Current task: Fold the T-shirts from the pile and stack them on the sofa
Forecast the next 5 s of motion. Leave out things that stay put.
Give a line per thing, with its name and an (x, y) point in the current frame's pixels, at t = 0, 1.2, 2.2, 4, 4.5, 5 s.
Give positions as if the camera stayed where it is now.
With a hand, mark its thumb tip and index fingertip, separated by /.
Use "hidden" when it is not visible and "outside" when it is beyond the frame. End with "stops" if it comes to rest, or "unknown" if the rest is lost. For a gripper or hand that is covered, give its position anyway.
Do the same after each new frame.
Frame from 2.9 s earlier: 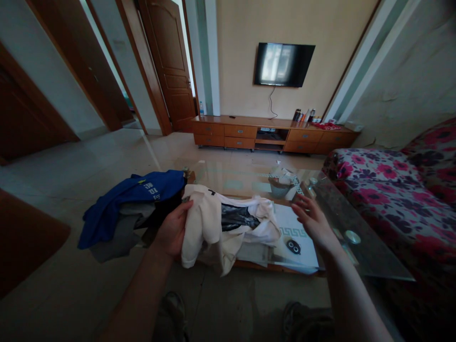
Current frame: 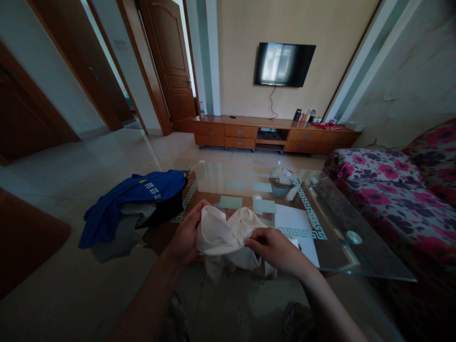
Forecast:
white T-shirt with dark print: (232, 237) hidden hidden outside (266, 333) (275, 313)
right hand: (248, 243)/(252, 251) (339, 308)/(314, 290) unknown

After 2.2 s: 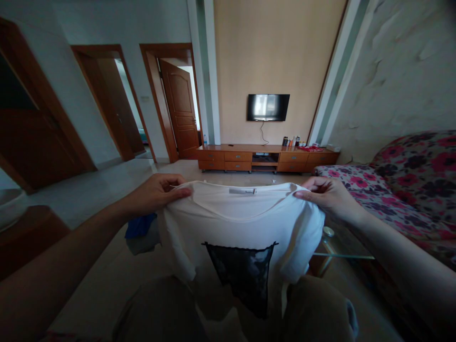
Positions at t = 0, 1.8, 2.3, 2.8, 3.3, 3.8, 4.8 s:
white T-shirt with dark print: (240, 261) (246, 230) (247, 235) (251, 228) (251, 223) stops
left hand: (191, 195)/(187, 194) (173, 176)/(178, 178) (180, 194)/(179, 193) (187, 182)/(187, 179) (187, 184)/(182, 178) (212, 180)/(211, 180) (221, 194)/(221, 190)
right hand: (298, 195)/(300, 194) (327, 187)/(323, 183) (317, 206)/(328, 209) (318, 199)/(317, 191) (331, 187)/(328, 177) (294, 185)/(294, 183) (271, 194)/(276, 192)

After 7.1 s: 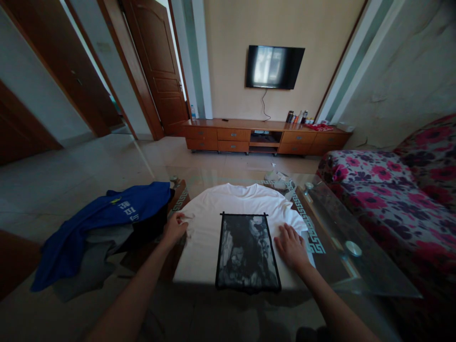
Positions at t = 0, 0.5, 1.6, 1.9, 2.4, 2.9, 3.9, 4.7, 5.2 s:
left hand: (186, 224)/(185, 217) (183, 221)/(185, 211) (194, 225)/(196, 214) (196, 230)/(192, 216) (193, 223)/(194, 214) (191, 225)/(189, 215) (193, 226)/(194, 216) (185, 224)/(172, 217) (182, 226)/(177, 224)
right hand: (278, 239)/(280, 227) (278, 239)/(280, 228) (290, 230)/(293, 219) (291, 232)/(302, 219) (300, 228)/(304, 220) unknown

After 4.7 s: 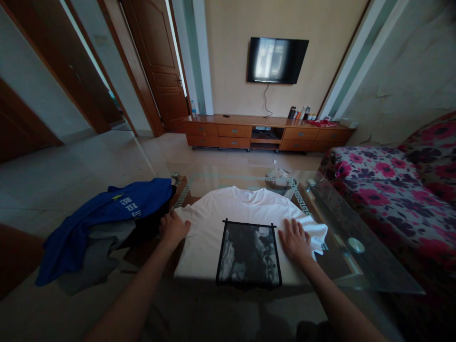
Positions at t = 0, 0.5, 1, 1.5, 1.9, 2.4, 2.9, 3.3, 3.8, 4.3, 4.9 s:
left hand: (187, 220)/(174, 214) (184, 222)/(179, 221) (183, 216)/(184, 206) (209, 237)/(226, 221) (217, 242)/(216, 222) (210, 232)/(211, 217) (200, 235)/(205, 228) (200, 253)/(206, 228) (220, 231)/(222, 216) (216, 231)/(217, 217) unknown

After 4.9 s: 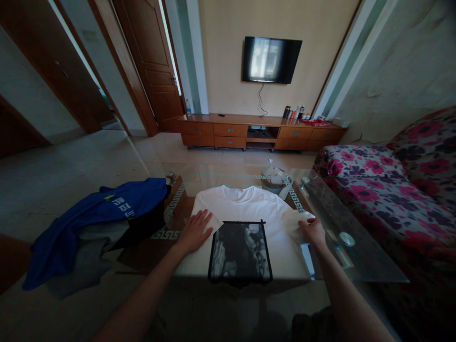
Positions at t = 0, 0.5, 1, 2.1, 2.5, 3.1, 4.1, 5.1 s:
white T-shirt with dark print: (241, 243) (241, 244) (239, 244) (240, 244) (240, 244) (239, 244) (239, 243) (239, 258)
right hand: (302, 221)/(308, 220) (278, 232)/(268, 222) (271, 235)/(266, 232) (294, 250)/(289, 239) (295, 242)/(295, 245) (279, 239)/(279, 224) (272, 211)/(277, 202) (299, 312)/(293, 298)

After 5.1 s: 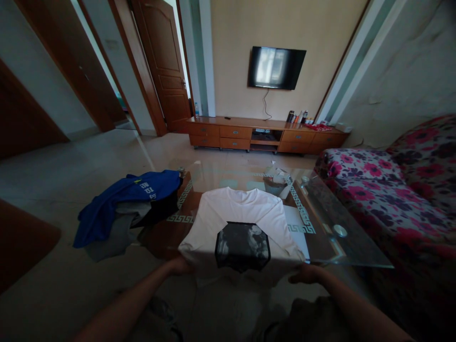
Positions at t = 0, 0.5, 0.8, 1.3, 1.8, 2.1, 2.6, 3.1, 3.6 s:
white T-shirt with dark print: (242, 241) (242, 244) (244, 253) (243, 234) (243, 235) (243, 231) (245, 214) stops
right hand: (293, 284)/(288, 275) (296, 290)/(292, 288) (303, 254)/(296, 256) (299, 256)/(286, 229) (282, 232)/(283, 216) (276, 230)/(270, 216) (271, 202)/(266, 194) (272, 198)/(271, 195) (280, 222)/(282, 224)

